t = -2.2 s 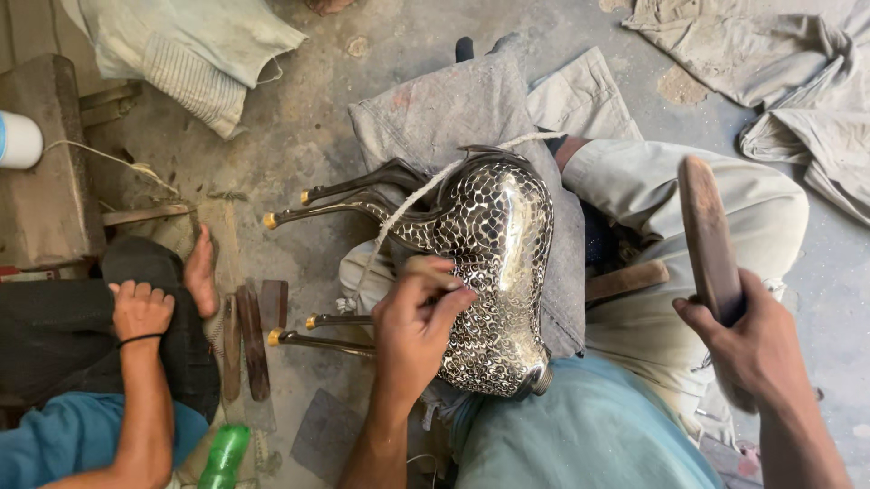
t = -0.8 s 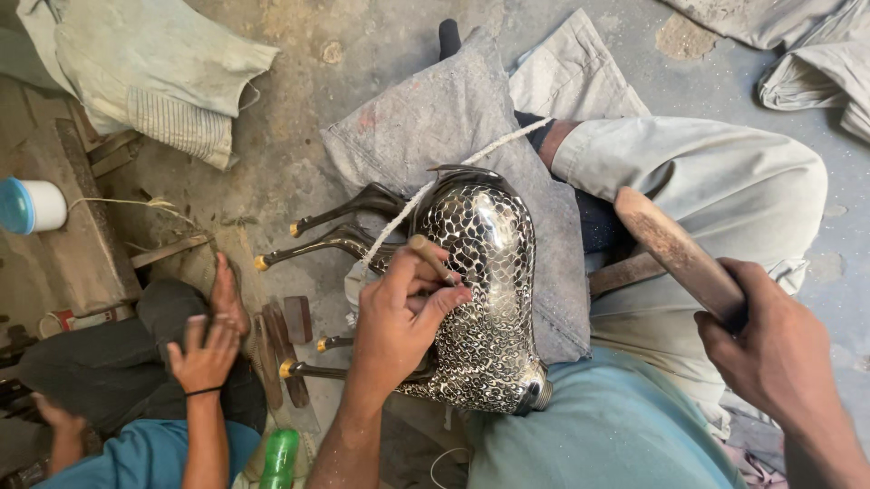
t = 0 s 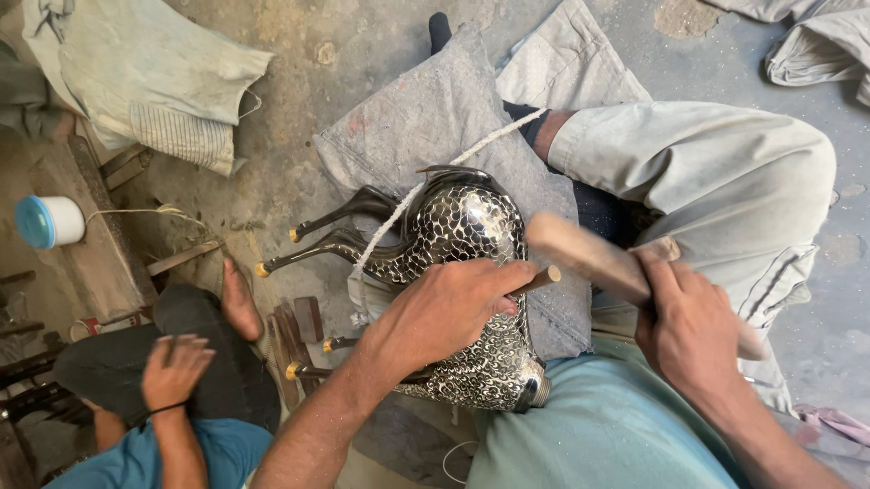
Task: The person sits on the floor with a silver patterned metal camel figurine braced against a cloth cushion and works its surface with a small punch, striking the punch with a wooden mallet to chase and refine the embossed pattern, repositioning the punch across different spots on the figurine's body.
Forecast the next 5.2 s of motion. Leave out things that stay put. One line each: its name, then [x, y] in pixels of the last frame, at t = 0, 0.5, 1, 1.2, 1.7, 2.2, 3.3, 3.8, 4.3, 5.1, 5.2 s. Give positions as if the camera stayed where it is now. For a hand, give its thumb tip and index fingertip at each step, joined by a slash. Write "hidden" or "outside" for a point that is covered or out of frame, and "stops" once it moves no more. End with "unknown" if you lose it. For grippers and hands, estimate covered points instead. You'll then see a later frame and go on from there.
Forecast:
flat wooden mallet stick: [636, 281] [661, 306] [680, 297] [666, 306] [688, 311] [658, 318] [665, 280] [607, 295] [622, 294] [615, 294] [667, 282]
small wooden-handled punch: [530, 283] [529, 281] [528, 288] [530, 288] [531, 291] [529, 293] [559, 289] [557, 299] [564, 296] stops
left hand: [513, 303]/[531, 270] [504, 302]/[524, 274] [504, 307]/[524, 279] [502, 306]/[527, 281] [500, 309]/[525, 284] [502, 307]/[527, 279] [556, 314]/[568, 279] [552, 317]/[568, 287] [554, 319]/[560, 290] [555, 324]/[559, 295] [554, 326]/[561, 297]
right hand: [650, 300]/[645, 248] [671, 337]/[673, 289] [676, 322]/[703, 275] [675, 332]/[685, 287] [670, 344]/[692, 293] [676, 351]/[677, 298] [618, 324]/[640, 309] [615, 337]/[620, 312] [625, 332]/[631, 311] [625, 335]/[623, 314] [618, 327]/[620, 322]

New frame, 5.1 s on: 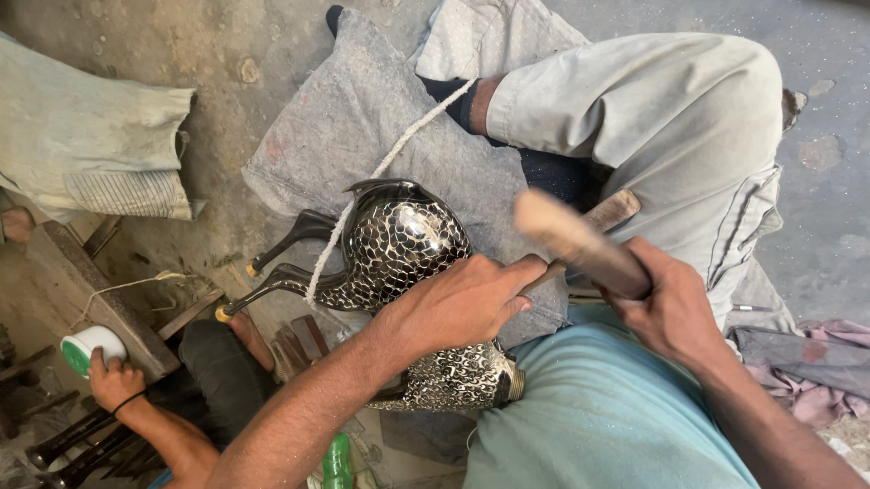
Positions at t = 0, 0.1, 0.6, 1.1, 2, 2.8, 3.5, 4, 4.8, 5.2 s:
flat wooden mallet stick: [595, 255] [645, 232] [610, 252] [638, 255] [657, 208] [660, 209] [593, 248] [614, 243] [635, 228] [667, 196]
small wooden-handled punch: [537, 280] [537, 280] [539, 284] [552, 294] [524, 265] [523, 261] [520, 263] [526, 263] [510, 255] [511, 259]
left hand: [530, 308]/[529, 276] [530, 310]/[532, 278] [531, 312]/[540, 277] [525, 323]/[544, 292] [524, 294]/[510, 270] [521, 291]/[512, 263] [520, 290]/[509, 267] [523, 295]/[512, 272] [514, 284]/[500, 258] [513, 290]/[499, 265]
right hand: [613, 295]/[608, 273] [603, 290]/[606, 283] [608, 295]/[607, 276] [589, 288]/[603, 283] [625, 281]/[644, 234] [629, 291]/[636, 245] [632, 292]/[624, 248] [622, 305]/[627, 261] [646, 285]/[654, 237] [622, 277]/[629, 238]

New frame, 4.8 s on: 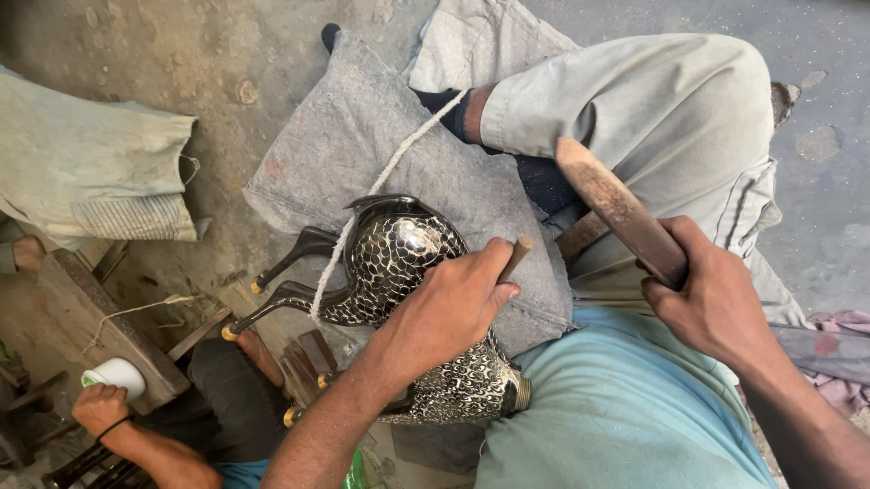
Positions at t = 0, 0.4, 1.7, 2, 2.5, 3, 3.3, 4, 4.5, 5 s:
flat wooden mallet stick: [636, 228] [666, 195] [596, 236] [617, 229] [597, 248] [616, 249] [700, 201] [697, 213] [660, 241] [645, 233]
small wooden-handled punch: [511, 262] [513, 266] [513, 263] [516, 263] [515, 272] [532, 257] [409, 296] [472, 296] [498, 282] [504, 284]
left hand: [517, 290]/[502, 266] [516, 297]/[501, 272] [517, 289]/[504, 261] [516, 292]/[508, 259] [519, 296]/[504, 267] [525, 286]/[514, 260] [432, 304]/[405, 267] [497, 308]/[476, 276] [514, 300]/[499, 260] [516, 303]/[501, 264]
right hand: [651, 285]/[656, 236] [626, 278]/[630, 239] [640, 272]/[622, 224] [639, 287]/[628, 244] [650, 284]/[632, 240] [659, 296]/[652, 250] [690, 269]/[711, 232] [691, 277]/[706, 210] [694, 267]/[665, 216] [715, 256]/[684, 206]

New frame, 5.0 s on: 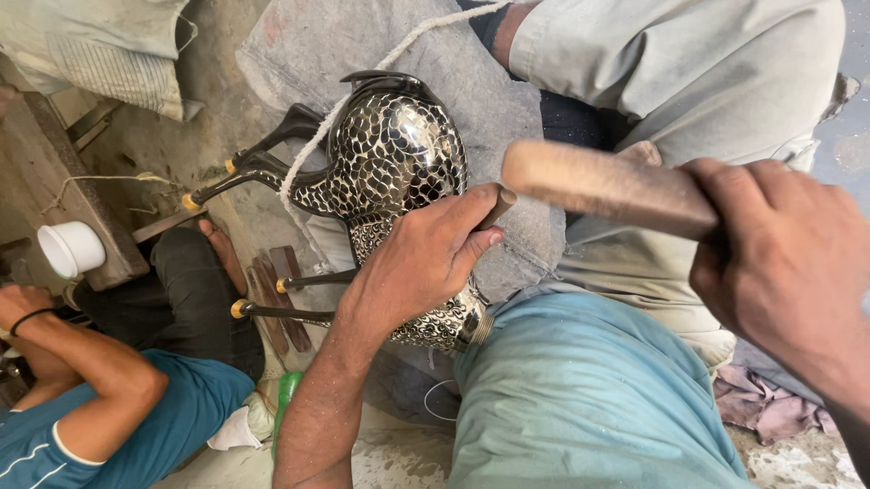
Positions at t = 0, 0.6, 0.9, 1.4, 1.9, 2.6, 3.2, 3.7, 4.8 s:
flat wooden mallet stick: [652, 197] [651, 168] [677, 124] [691, 119] [666, 141] [666, 150] [638, 189] [697, 140] [666, 208]
small wooden-handled punch: [492, 212] [451, 244] [453, 241] [464, 229] [447, 249] [455, 247] [459, 242] [462, 241] [380, 269]
left hand: [499, 234]/[494, 189] [473, 251]/[456, 228] [477, 250]/[461, 223] [478, 244]/[469, 214] [471, 254]/[452, 234] [477, 253]/[460, 229] [477, 255]/[465, 224] [480, 255]/[470, 222] [414, 262]/[386, 256]
right hand: [718, 235]/[702, 172] [687, 196]/[683, 136] [639, 217]/[652, 142] [648, 213]/[663, 137] [639, 209]/[657, 126] [651, 221]/[650, 128] [670, 227]/[653, 156] [653, 238]/[660, 167] [726, 251]/[715, 172]

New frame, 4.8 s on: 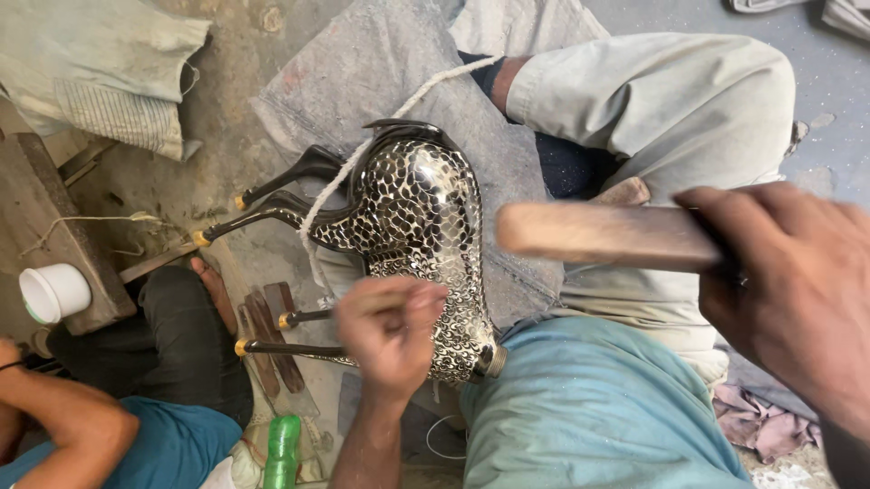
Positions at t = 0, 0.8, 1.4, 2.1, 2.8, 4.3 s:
flat wooden mallet stick: [659, 238] [721, 188] [735, 186] [731, 203] [599, 152] [596, 158]
small wooden-handled punch: [394, 300] [346, 359] [333, 312] [338, 303] [447, 232] [447, 234]
left hand: [427, 293]/[400, 287] [361, 349]/[337, 345] [350, 294]/[331, 296] [358, 294]/[330, 287] [468, 252]/[446, 213] [459, 255]/[444, 226]
right hand: [715, 276]/[701, 205] [683, 216]/[721, 181] [691, 208]/[729, 179] [691, 225]/[730, 201] [634, 186]/[626, 121] [620, 210]/[609, 132]

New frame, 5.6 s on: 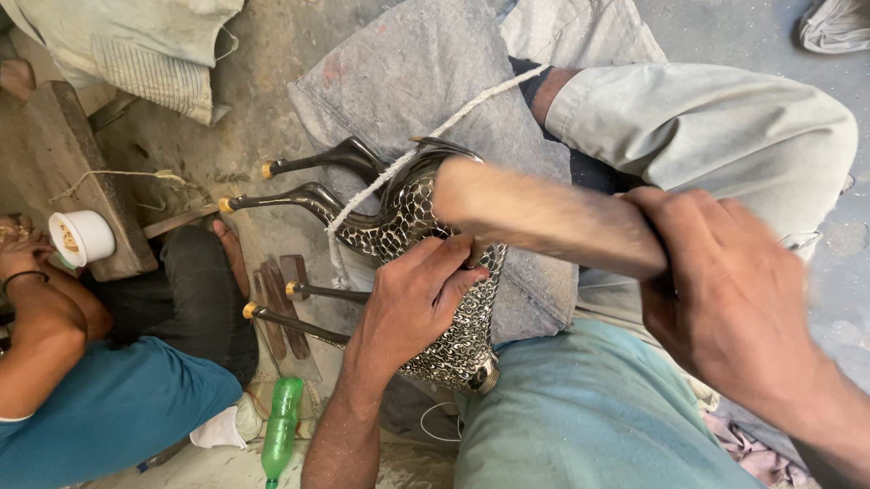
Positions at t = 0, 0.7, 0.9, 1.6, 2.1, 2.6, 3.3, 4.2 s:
flat wooden mallet stick: [598, 231] [634, 200] [532, 195] [631, 201] [599, 186] [574, 200] [601, 197] [629, 225]
small wooden-handled punch: [472, 254] [443, 251] [440, 258] [468, 248] [474, 241] [478, 242] [484, 245] [462, 238]
left hand: [483, 275]/[473, 241] [467, 266]/[452, 245] [465, 265]/[449, 255] [483, 269]/[471, 232] [483, 267]/[476, 227] [485, 272]/[480, 233] [485, 274]/[488, 231] [480, 264]/[470, 231]
right hand: [650, 277]/[635, 200] [633, 201]/[608, 163] [609, 221]/[572, 155] [645, 219]/[631, 164] [627, 240]/[604, 178] [602, 243]/[602, 178] [635, 246]/[618, 180] [666, 256]/[649, 196]

